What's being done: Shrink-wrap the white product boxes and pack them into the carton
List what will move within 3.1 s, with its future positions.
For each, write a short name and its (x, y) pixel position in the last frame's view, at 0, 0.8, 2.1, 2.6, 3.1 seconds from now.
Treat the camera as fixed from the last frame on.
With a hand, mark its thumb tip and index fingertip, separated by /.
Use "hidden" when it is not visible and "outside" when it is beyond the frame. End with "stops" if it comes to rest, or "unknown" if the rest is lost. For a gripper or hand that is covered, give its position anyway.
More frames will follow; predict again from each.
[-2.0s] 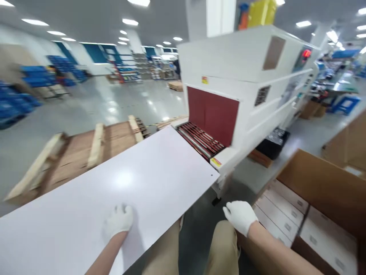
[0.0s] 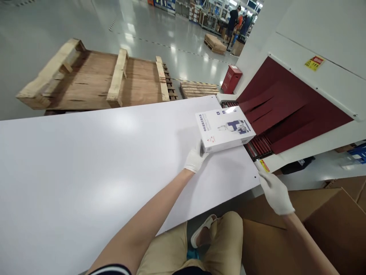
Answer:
white product box with purple print: (225, 129) (184, 176) (165, 176) (161, 174) (114, 231)
right hand: (263, 178)/(259, 173) (202, 215)/(212, 195) (163, 213)/(168, 189) (164, 211)/(168, 189) outside

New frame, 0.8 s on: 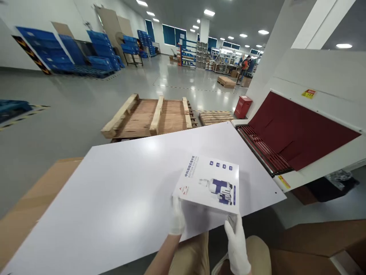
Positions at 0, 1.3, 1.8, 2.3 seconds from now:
white product box with purple print: (208, 186) (196, 181) (194, 179) (174, 207)
right hand: (226, 216)/(233, 203) (201, 201)/(204, 184) (201, 201)/(203, 185) (174, 273)/(164, 250)

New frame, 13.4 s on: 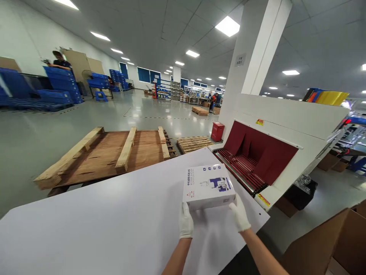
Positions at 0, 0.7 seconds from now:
white product box with purple print: (208, 186) (200, 221)
left hand: (184, 203)/(187, 198) (183, 185)/(177, 182)

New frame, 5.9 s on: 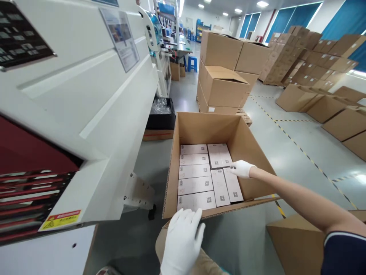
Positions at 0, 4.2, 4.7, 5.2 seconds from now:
left hand: (198, 222)/(202, 210) outside outside unknown

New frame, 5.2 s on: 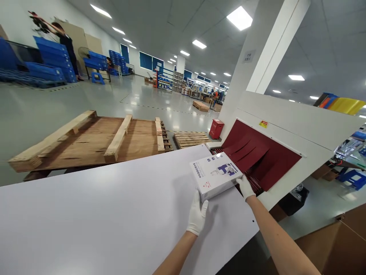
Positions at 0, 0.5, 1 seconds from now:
white product box with purple print: (216, 175) (193, 218) (191, 221)
left hand: (204, 199)/(198, 188) (144, 233)/(151, 221) (157, 212)/(151, 201)
right hand: (238, 179)/(238, 173) (224, 236)/(225, 223) (220, 221)/(222, 198)

